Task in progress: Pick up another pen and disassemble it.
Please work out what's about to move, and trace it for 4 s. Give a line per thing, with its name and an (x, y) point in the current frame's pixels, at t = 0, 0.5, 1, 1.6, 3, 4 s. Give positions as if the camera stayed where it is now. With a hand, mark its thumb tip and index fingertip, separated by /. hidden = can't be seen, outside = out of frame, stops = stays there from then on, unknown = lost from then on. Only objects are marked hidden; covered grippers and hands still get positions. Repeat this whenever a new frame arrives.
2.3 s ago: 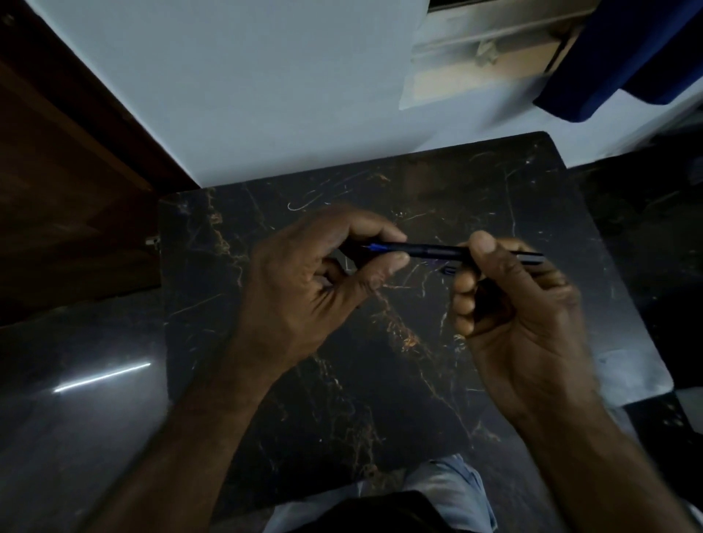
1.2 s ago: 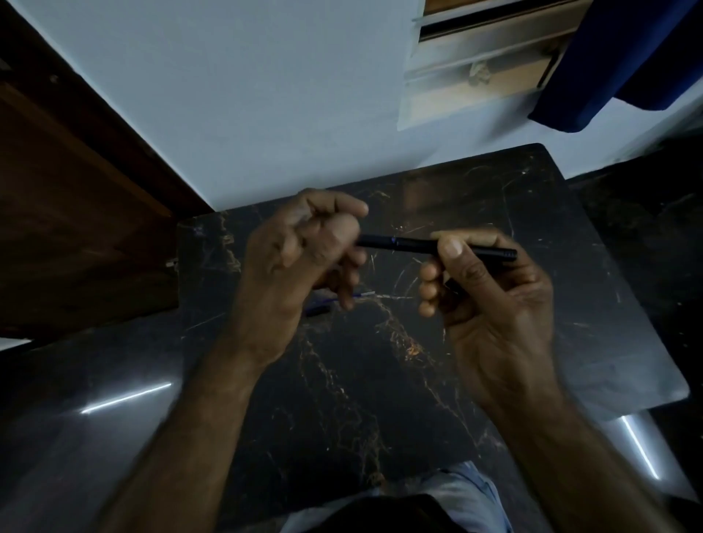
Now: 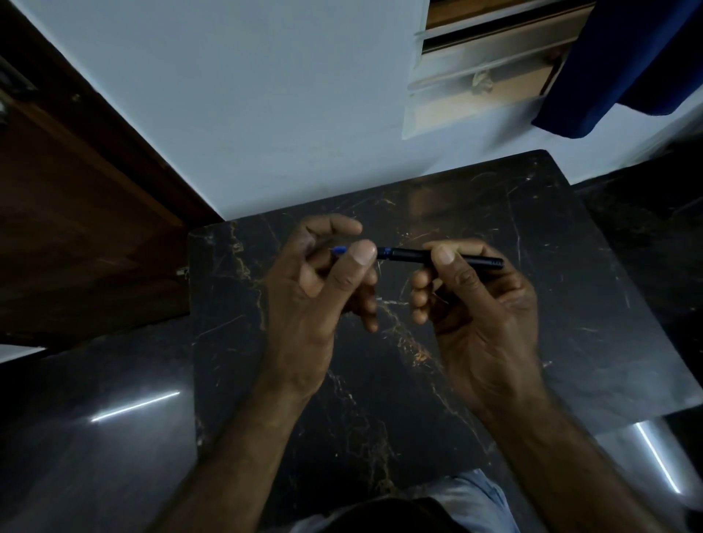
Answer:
black pen barrel: (446, 258) (473, 273) (499, 282) (501, 291) (497, 288) (501, 281)
black pen grip with blue tip: (359, 253) (375, 264) (324, 267) hidden (343, 326) (354, 305)
blue ink refill: hidden hidden (421, 278) (436, 294) (435, 297) (441, 292)
left hand: (360, 249)/(361, 236) (357, 257)/(362, 265) (311, 269)/(324, 282) (323, 343)/(325, 344) (352, 338)/(337, 329) (366, 325)/(363, 306)
right hand: (438, 258)/(430, 254) (467, 271)/(452, 266) (495, 269)/(466, 285) (495, 276)/(479, 294) (491, 276)/(477, 296) (494, 269)/(479, 288)

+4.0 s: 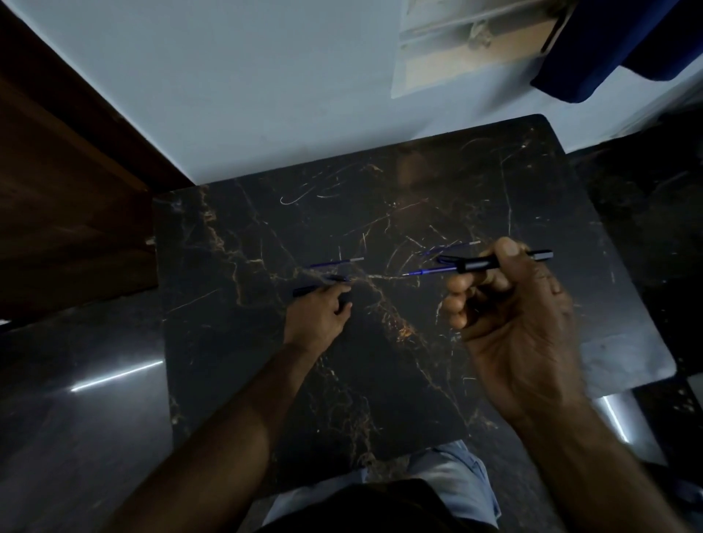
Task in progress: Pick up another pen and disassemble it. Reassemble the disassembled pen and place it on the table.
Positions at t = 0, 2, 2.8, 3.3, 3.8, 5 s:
black pen barrel: (503, 260) (509, 258) (515, 267) (493, 258) (473, 250) (451, 247)
black pen grip with blue tip: (337, 279) (338, 259) (326, 230) (280, 295) (285, 295) (289, 299)
blue ink refill: (434, 271) (445, 263) (451, 273) (427, 264) (404, 256) (248, 227)
left hand: (350, 300)/(346, 281) (341, 263)/(343, 258) (326, 240)/(325, 229) (282, 303)/(277, 296) (292, 301)/(284, 294) (201, 218)/(214, 220)
right hand: (495, 247)/(477, 268) (505, 246)/(493, 263) (509, 255)/(494, 272) unknown

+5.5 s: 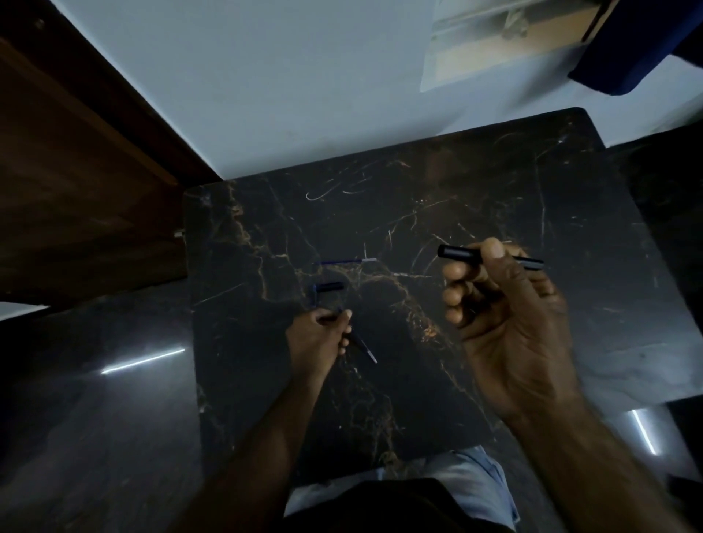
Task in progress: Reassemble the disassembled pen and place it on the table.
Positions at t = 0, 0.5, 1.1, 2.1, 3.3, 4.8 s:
black pen barrel: (490, 257) (517, 273) (544, 272) (592, 255) (553, 272) (544, 299)
blue ink refill: (356, 339) (365, 340) (382, 351) stops
blue ink refill: (347, 262) (347, 262) (347, 262) (445, 224) (429, 247) (471, 281)
left hand: (346, 311)/(346, 323) (352, 306)/(348, 319) (343, 274)/(341, 272) (428, 223)/(431, 215) (473, 258)/(470, 217) (315, 298)/(305, 304)
right hand: (486, 253)/(478, 258) (513, 264)/(501, 273) (542, 263)/(529, 272) (585, 241)/(570, 255) (544, 260)/(529, 266) (541, 285)/(527, 308)

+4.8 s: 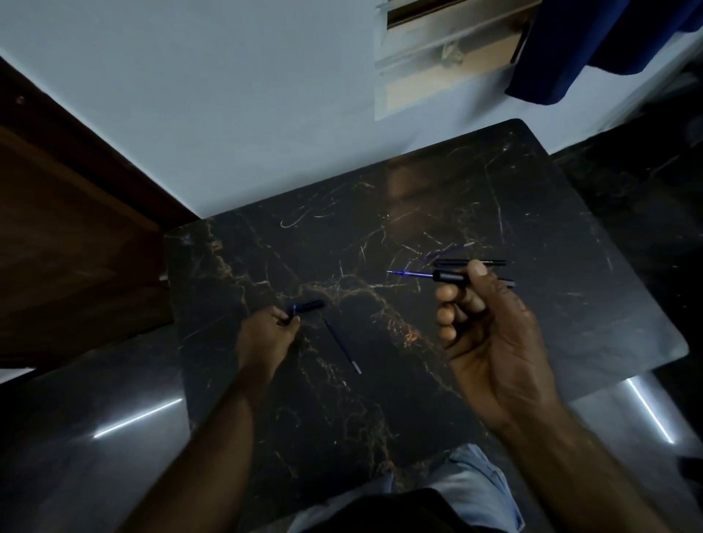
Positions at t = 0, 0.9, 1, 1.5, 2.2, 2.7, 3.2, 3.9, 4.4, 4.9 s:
black pen barrel: (473, 279) (508, 245) (524, 246) (636, 240) (683, 214) (664, 226) (611, 242) (446, 272) (400, 328) (374, 320)
black pen grip with blue tip: (290, 314) (328, 250) (347, 251) (457, 252) (541, 237) (556, 231) (525, 253) (351, 310) (310, 352) (300, 340)
blue ink refill: (415, 274) (410, 242) (424, 244) (534, 243) (605, 228) hidden hidden hidden hidden hidden
left hand: (298, 319)/(289, 326) (341, 260)/(344, 239) (367, 256)/(362, 239) (468, 260)/(473, 241) (550, 243)/(548, 225) (575, 237)/(569, 226) (545, 256)/(530, 236) (363, 314)/(360, 289) (322, 354)/(326, 339) (306, 338)/(314, 332)
right hand: (470, 268)/(461, 288) (498, 235)/(477, 246) (513, 237)/(494, 248) (623, 229)/(603, 237) (675, 208)/(637, 219) (646, 234)/(618, 212) (619, 206)/(577, 264) (468, 265)/(443, 243) (410, 327)/(411, 328) (377, 305)/(390, 337)

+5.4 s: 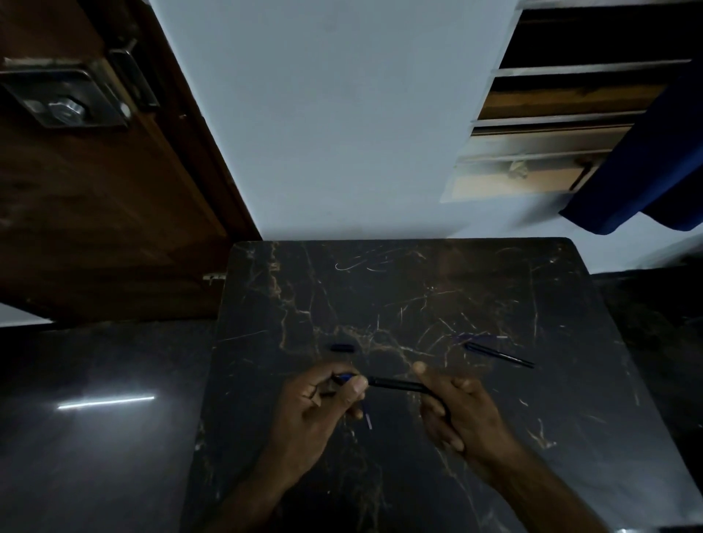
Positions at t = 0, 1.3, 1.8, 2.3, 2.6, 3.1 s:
black pen barrel: (409, 387) hidden hidden (634, 237) (564, 244) (318, 376)
black pen cap: (343, 348) hidden hidden (490, 252) (432, 237) (286, 348)

